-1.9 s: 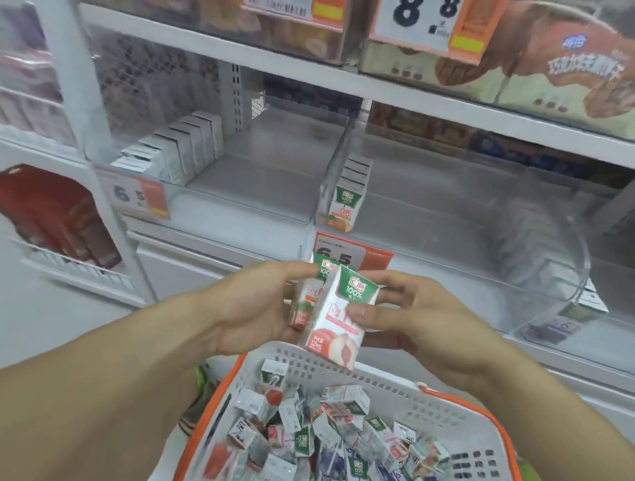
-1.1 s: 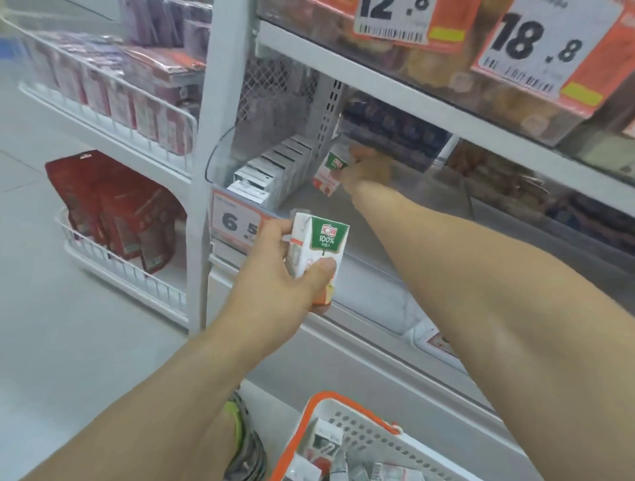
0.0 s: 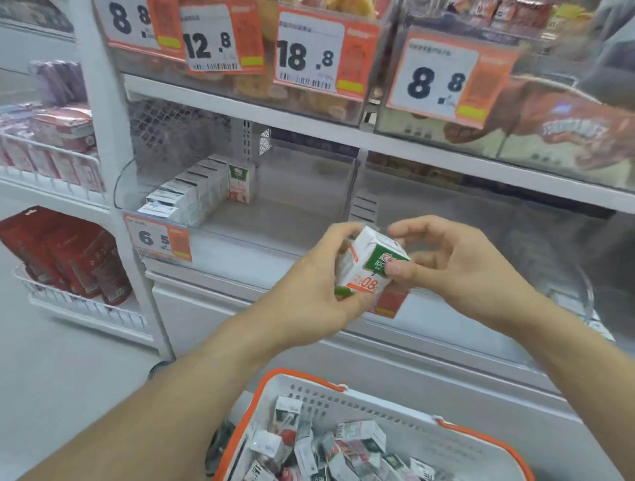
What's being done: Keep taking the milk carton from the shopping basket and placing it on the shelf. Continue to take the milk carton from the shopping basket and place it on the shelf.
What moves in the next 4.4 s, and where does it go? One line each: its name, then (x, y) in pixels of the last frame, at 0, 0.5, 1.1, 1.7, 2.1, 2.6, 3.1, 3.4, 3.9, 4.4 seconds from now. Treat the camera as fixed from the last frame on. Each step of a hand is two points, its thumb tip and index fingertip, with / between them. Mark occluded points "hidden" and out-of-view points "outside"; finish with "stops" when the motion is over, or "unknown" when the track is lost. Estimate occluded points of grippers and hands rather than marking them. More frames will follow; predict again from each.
white orange-juice carton: (369, 267) (354, 251) stops
left hand: (374, 295)/(371, 230) (367, 286)/(341, 223) (386, 330)/(398, 317) outside outside outside outside outside outside outside
right hand: (389, 270)/(388, 243) (355, 247)/(365, 230) (461, 348)/(464, 336) outside outside outside outside outside outside outside

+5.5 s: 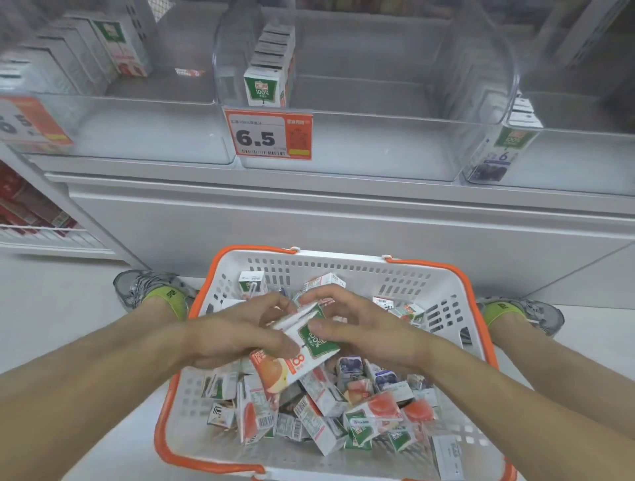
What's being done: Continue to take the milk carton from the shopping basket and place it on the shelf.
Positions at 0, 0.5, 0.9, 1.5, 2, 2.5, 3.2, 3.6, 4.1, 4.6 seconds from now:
white orange-juice carton: (285, 323) outside (241, 46) (256, 84) stops
white orange-juice carton: (295, 350) (256, 30) (245, 67) (254, 102) stops
white and purple grape drink carton: hidden hidden hidden hidden hidden hidden (277, 335) (295, 320) (295, 297) (242, 267)
white and pink peach drink carton: hidden hidden hidden hidden hidden (309, 375) (312, 375) (349, 333) (368, 298) (303, 253)
left hand: (294, 360)/(298, 325) (212, 103)/(185, 32) (238, 122)/(209, 51) (240, 112)/(215, 56) (246, 119)/(219, 66) (298, 288)/(300, 269) (289, 350)/(275, 306) (296, 331)/(289, 308) (310, 279)/(316, 290) (273, 249)/(271, 244)
right hand: (308, 327)/(299, 300) (281, 40)/outside (248, 86)/(230, 46) (262, 94)/(270, 75) (256, 90)/(280, 90) (342, 289)/(346, 291) (312, 396)/(330, 375) (350, 341)/(359, 311) (372, 268)/(369, 292) (315, 249)/(314, 250)

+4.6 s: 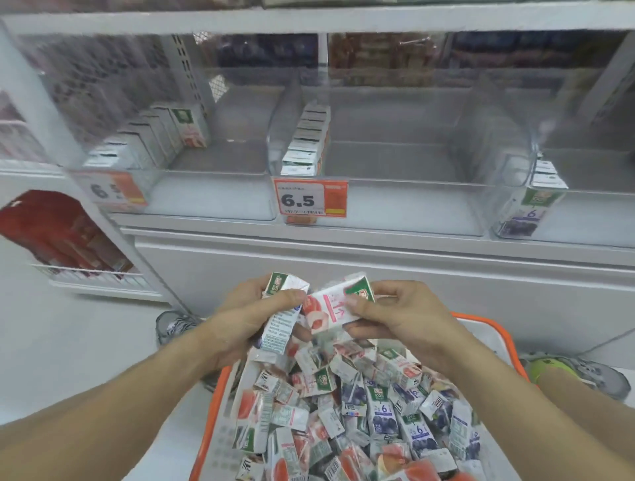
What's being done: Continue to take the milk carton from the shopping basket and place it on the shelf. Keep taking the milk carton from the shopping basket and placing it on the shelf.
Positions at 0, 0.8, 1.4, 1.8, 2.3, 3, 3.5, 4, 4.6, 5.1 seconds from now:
white and purple grape drink carton: (281, 315) (130, 221) (167, 201) (327, 205) outside (518, 124) (532, 122) stops
white and pink peach drink carton: (337, 303) (172, 121) (179, 130) stops
white and pink peach drink carton: (409, 480) (409, 480) (409, 480) (409, 480) (409, 480) (409, 480) (409, 480) (409, 480) (413, 479) (391, 441)
white and pink peach drink carton: hidden hidden hidden hidden hidden hidden hidden hidden outside (455, 451)
left hand: (310, 299)/(306, 294) (127, 203)/(128, 203) (171, 193)/(151, 176) (340, 214)/(332, 172) (480, 208)/(473, 172) (481, 199)/(481, 185) (483, 212)/(493, 187) (386, 410)/(379, 386) outside/(396, 463) (385, 460)/(391, 413)
right hand: (348, 300)/(346, 300) (168, 114)/(184, 106) (166, 135)/(173, 138) (335, 207)/(338, 193) outside (511, 128)/(523, 110) (548, 224)/(553, 217) (416, 436)/(419, 403) outside (476, 463)/(462, 427)

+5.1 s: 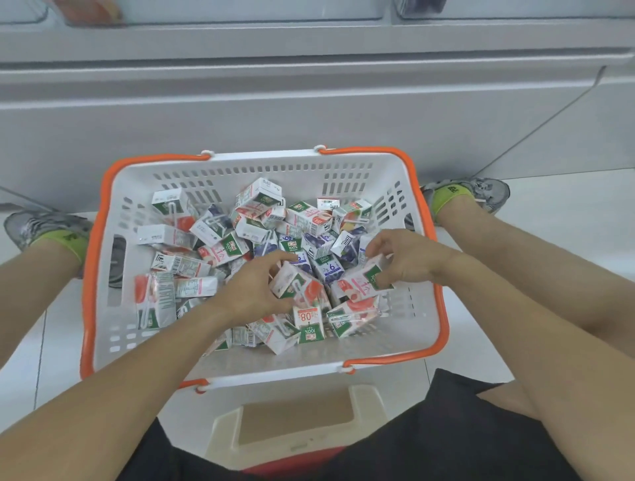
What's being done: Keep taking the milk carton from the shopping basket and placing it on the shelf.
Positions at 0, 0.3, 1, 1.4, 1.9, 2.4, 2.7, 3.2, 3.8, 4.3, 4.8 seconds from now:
white and pink peach drink carton: (299, 288) (299, 275) (293, 263) (306, 269) (315, 288) (245, 176) (16, 19) hidden outside outside outside
white and pink peach drink carton: (359, 281) (358, 272) (346, 261) (333, 267) (343, 272) (269, 206) (96, 87) outside outside outside outside
left hand: (296, 304)/(300, 264) (296, 274)/(299, 257) (302, 243)/(319, 250) (318, 245)/(347, 257) (342, 255)/(364, 273) (251, 222)/(236, 183) (40, 108)/(79, 81) outside outside outside (191, 208)/(191, 194)
right hand: (376, 286)/(366, 260) (356, 270)/(351, 247) (360, 250)/(352, 233) (342, 243)/(335, 238) (347, 268)/(313, 239) (275, 214)/(269, 166) (115, 104)/(106, 34) outside outside outside (259, 228)/(264, 215)

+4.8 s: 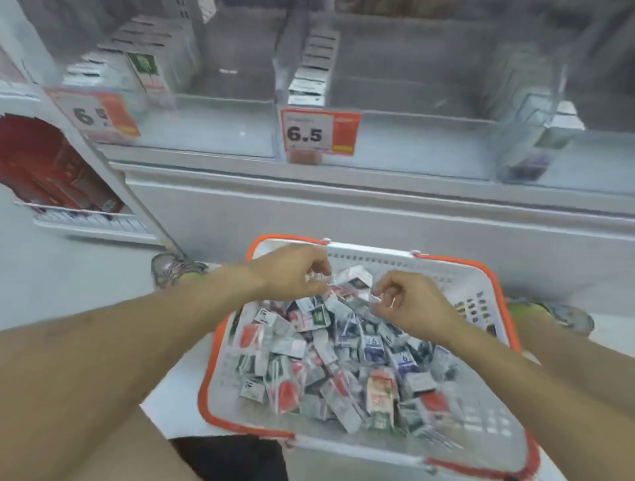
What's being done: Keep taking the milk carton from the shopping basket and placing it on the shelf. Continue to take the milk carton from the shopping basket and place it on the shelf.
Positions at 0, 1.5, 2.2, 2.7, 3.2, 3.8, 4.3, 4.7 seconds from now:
white and pink peach drink carton: hidden (342, 348) (343, 281) (298, 127) (305, 122) (300, 127) (151, 54) (100, 75)
white orange-juice carton: (380, 399) (383, 386) (375, 307) (376, 125) (359, 57) (346, 52) stops
left hand: (326, 284)/(324, 273) (360, 335)/(359, 349) (379, 311)/(369, 291) (342, 131)/(330, 144) (321, 91)/(324, 118) (328, 159)/(312, 114) (195, 74)/(165, 32) (54, 38)/(111, 59)
right hand: (371, 310)/(378, 301) (382, 376)/(390, 365) (398, 314)/(391, 308) (393, 125)/(406, 102) (359, 53)/(368, 35) (346, 68)/(353, 86) (161, 66)/(180, 13) (118, 80)/(117, 49)

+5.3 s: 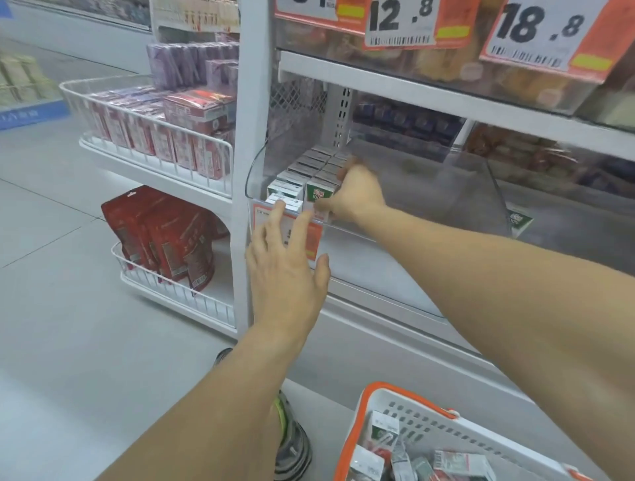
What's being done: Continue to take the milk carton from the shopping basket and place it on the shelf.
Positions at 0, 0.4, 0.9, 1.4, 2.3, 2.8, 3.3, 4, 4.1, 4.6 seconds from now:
left hand: (322, 257)/(307, 211) (392, 280)/(395, 257) outside outside outside outside outside outside outside outside
right hand: (312, 205)/(341, 177) (443, 258)/(454, 252) outside outside outside outside outside outside outside outside

